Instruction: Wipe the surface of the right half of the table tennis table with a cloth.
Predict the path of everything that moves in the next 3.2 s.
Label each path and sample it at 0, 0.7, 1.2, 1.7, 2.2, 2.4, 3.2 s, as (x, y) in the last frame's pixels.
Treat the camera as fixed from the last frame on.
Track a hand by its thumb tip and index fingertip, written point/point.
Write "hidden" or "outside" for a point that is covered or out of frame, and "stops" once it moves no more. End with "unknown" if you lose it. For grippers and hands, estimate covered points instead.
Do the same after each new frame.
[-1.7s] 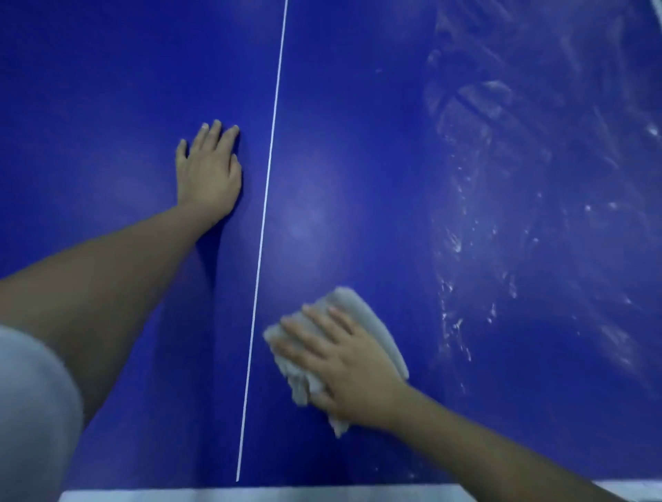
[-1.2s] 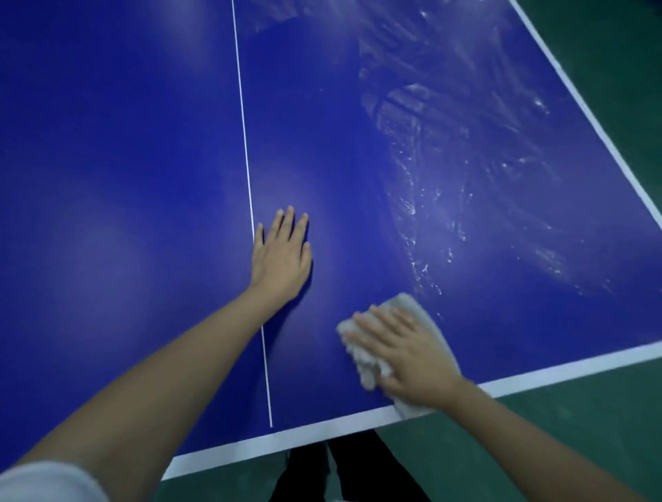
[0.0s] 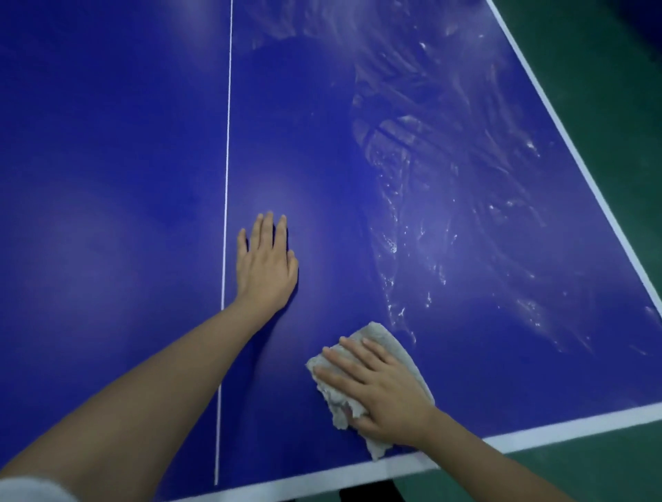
light grey-blue cloth: (370, 383) (375, 184) (317, 138) (395, 93) (380, 156) (313, 115) (422, 190)
left hand: (287, 250)/(277, 216) (304, 193)/(297, 169) (306, 192)/(295, 169) (304, 190)/(295, 165) (306, 191)/(276, 160) (303, 187)/(277, 153) (308, 191)/(292, 167)
right hand: (343, 406)/(317, 361) (352, 189)/(338, 167) (296, 150)/(278, 123) (377, 86)/(376, 81) (358, 162)/(338, 144) (295, 119)/(274, 104) (403, 210)/(378, 191)

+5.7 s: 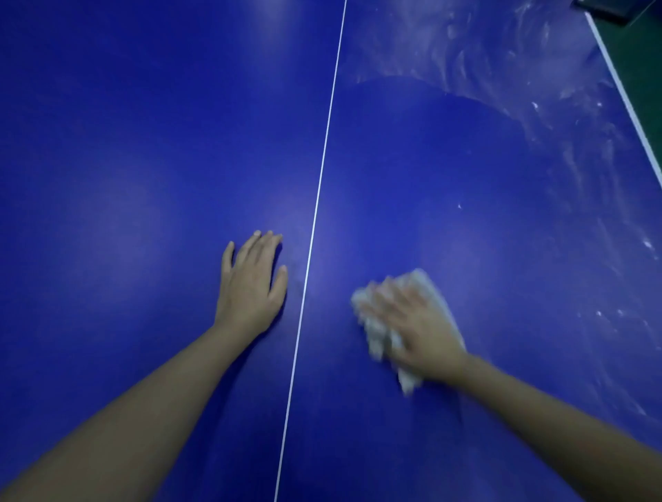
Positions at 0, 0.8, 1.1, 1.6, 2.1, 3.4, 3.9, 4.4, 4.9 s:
light grey-blue cloth: (408, 325) (482, 344) (472, 383) (538, 311) (471, 192) hidden (554, 323) outside (570, 463)
left hand: (280, 265)/(275, 239) (348, 338)/(344, 314) (367, 331)/(365, 308) (395, 272)/(388, 246) (406, 228)/(394, 200) (400, 228)/(393, 201) (406, 228)/(396, 200) (426, 260)/(426, 229) (415, 327)/(413, 299)
right hand: (380, 341)/(356, 304) (452, 348)/(433, 309) (444, 384)/(438, 339) (513, 298)/(503, 265) (447, 190)/(441, 162) unknown

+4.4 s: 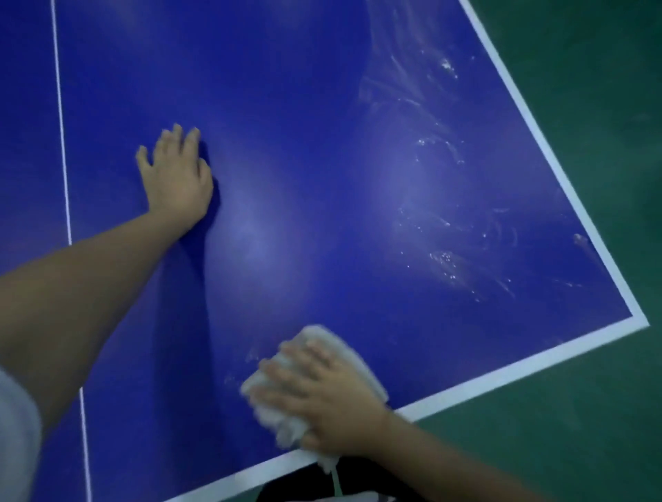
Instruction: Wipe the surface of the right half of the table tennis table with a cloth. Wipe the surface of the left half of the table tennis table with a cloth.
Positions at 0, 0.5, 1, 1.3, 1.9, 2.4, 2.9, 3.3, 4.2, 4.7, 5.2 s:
light grey-blue cloth: (313, 391) (370, 289) (310, 412) (486, 405) outside outside outside (449, 367) (236, 431) (263, 165) (343, 61)
left hand: (196, 161)/(188, 129) (189, 229)/(189, 204) (203, 270)/(207, 247) (332, 308)/(337, 280) (565, 481)/outside outside (574, 488)/outside (374, 365)/(376, 382) (92, 310)/(105, 294) (151, 277)/(153, 263) (251, 168)/(231, 145)
right hand: (292, 435)/(263, 395) (337, 286)/(333, 246) (292, 448)/(261, 424) (468, 450)/(446, 382) outside/(565, 467) outside/(622, 475) (556, 492)/(544, 452) (457, 387)/(457, 330) (228, 474)/(181, 464) (227, 177)/(205, 153) (313, 50)/(305, 24)

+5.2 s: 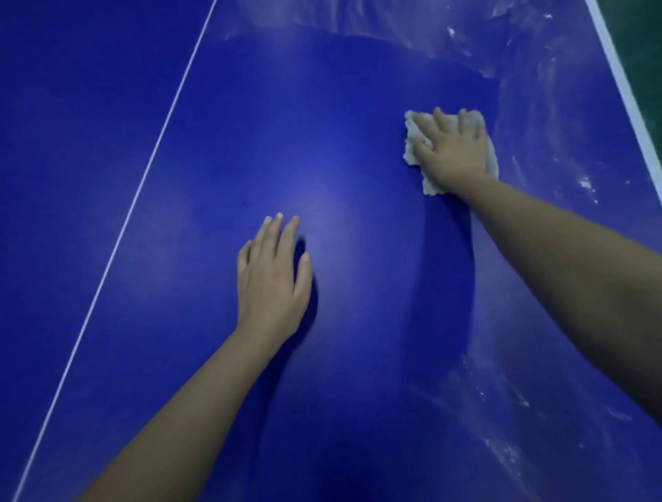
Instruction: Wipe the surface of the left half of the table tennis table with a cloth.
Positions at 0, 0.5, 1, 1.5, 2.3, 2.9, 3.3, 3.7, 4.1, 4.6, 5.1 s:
light grey-blue cloth: (451, 151) (455, 271) (526, 195) (545, 405) outside outside outside outside outside outside (617, 247)
left hand: (300, 253)/(292, 219) (359, 228)/(346, 191) (357, 226)/(347, 191) (358, 226)/(348, 188) (362, 226)/(349, 188) (362, 227)/(347, 191) (490, 312)/(467, 270) (497, 353)/(475, 309) (494, 350)/(474, 307) (498, 352)/(476, 309) (517, 359)/(476, 311)
right hand: (420, 133)/(420, 104) (419, 294)/(393, 261) (490, 187)/(479, 156) (511, 423)/(488, 362) outside outside outside outside/(658, 374) outside outside/(597, 331) (587, 270)/(543, 231)

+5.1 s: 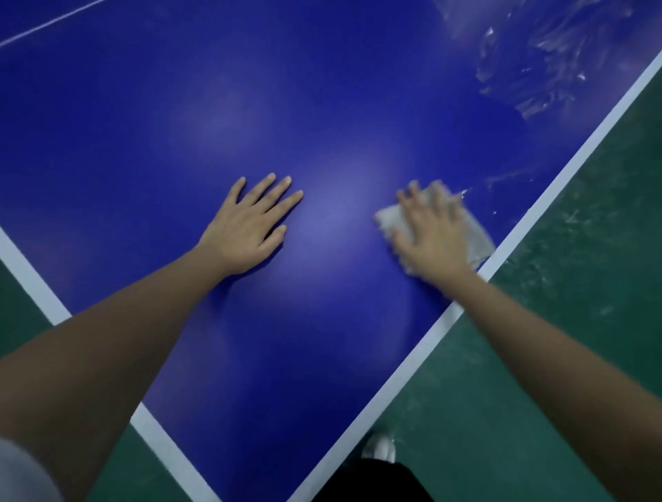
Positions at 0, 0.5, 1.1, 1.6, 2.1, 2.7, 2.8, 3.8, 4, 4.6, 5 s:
light grey-blue cloth: (434, 236) (366, 292) (540, 147) (530, 101) (498, 94) (479, 61) (449, 26) outside outside outside (489, 46)
left hand: (284, 224)/(295, 190) (283, 225)/(293, 191) (392, 137)/(372, 111) (421, 97)/(393, 78) (406, 74)/(380, 54) (406, 74)/(380, 56) (405, 73)/(380, 57) (391, 29)/(363, 14) (394, 24)/(365, 14) (397, 17)/(364, 14) (393, 24)/(362, 20)
right hand: (394, 226)/(402, 196) (330, 315)/(322, 257) (510, 143)/(510, 120) (506, 110)/(503, 83) (489, 114)/(465, 89) (478, 86)/(446, 73) (443, 47)/(416, 33) outside outside outside (469, 51)/(434, 28)

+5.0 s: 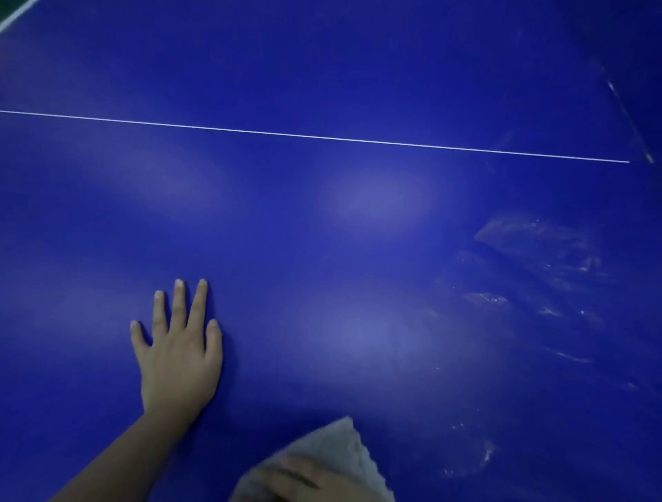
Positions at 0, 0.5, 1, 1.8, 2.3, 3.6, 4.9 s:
light grey-blue cloth: (316, 476) (388, 200) (398, 343) outside outside outside (525, 228)
left hand: (209, 320)/(196, 283) (208, 320)/(195, 282) (208, 318)/(197, 283) (216, 318)/(199, 282) (248, 442)/(259, 391) outside/(284, 455) (393, 336)/(368, 295)
right hand: (297, 442)/(277, 367) (354, 187)/(373, 152) (362, 374)/(353, 301) outside outside outside (500, 214)/(520, 182)

